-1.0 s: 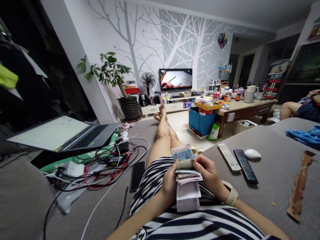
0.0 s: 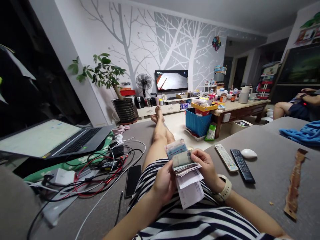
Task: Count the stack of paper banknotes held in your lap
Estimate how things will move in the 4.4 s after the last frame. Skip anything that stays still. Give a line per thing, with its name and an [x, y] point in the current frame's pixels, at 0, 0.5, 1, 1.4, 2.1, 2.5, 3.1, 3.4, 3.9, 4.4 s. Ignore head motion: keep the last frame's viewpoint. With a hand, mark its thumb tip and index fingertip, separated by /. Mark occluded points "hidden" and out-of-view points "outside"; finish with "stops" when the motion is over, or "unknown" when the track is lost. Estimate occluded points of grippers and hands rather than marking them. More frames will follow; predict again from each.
stack of paper banknotes: [186, 173] [183, 180] stops
left hand: [178, 158]/[186, 152] [180, 163]/[188, 160] [182, 170]/[186, 168] [179, 164]/[188, 163] [180, 167]/[185, 166] [180, 167]/[184, 168] [178, 165]/[184, 166] [178, 166]/[184, 170] [183, 171]/[184, 167] [177, 163]/[185, 164]
right hand: [191, 155]/[192, 162] [193, 164]/[191, 170] [188, 163]/[196, 170] [191, 168]/[196, 175] [192, 166]/[193, 175] [190, 164]/[197, 172] [192, 165]/[196, 175] [193, 166]/[192, 172] [190, 161]/[195, 167] [191, 167]/[193, 171]

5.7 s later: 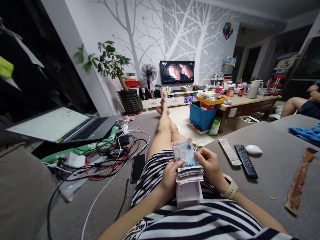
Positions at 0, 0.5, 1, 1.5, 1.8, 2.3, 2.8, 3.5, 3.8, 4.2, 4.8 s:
left hand: [186, 159]/[186, 159] [183, 155]/[188, 157] [181, 154]/[187, 156] [181, 154]/[188, 156] [183, 154]/[188, 156] [183, 154]/[188, 157] [179, 151]/[184, 151] [184, 157]/[183, 157] [179, 154]/[182, 156] stops
right hand: [195, 153]/[200, 162] [195, 153]/[199, 161] [196, 157]/[197, 164] [196, 157]/[196, 162] [196, 156]/[196, 162] [197, 158]/[196, 164] [200, 162]/[196, 170] [193, 152]/[198, 159] [194, 153]/[198, 161] stops

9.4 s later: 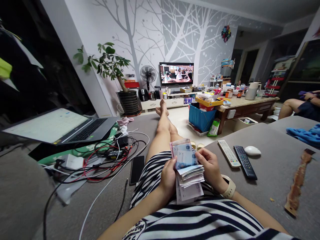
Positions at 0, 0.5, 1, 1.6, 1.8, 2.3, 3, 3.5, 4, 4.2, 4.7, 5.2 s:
left hand: [178, 155]/[180, 159] [178, 155]/[181, 158] [179, 155]/[183, 156] [183, 156]/[184, 158] [180, 154]/[182, 157] [178, 154]/[183, 158] [179, 155]/[182, 159] [179, 155]/[182, 158] [179, 155]/[182, 159] [179, 155]/[181, 160] [179, 156]/[183, 157] [184, 158]/[186, 155]

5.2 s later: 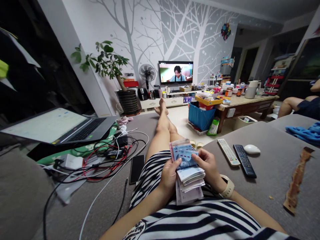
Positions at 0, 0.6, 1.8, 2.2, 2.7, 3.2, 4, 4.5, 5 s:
left hand: [184, 158]/[186, 155] [179, 154]/[182, 158] [181, 155]/[183, 160] [181, 155]/[184, 158] [178, 156]/[181, 160] [182, 158]/[185, 157] [178, 157]/[181, 159] stops

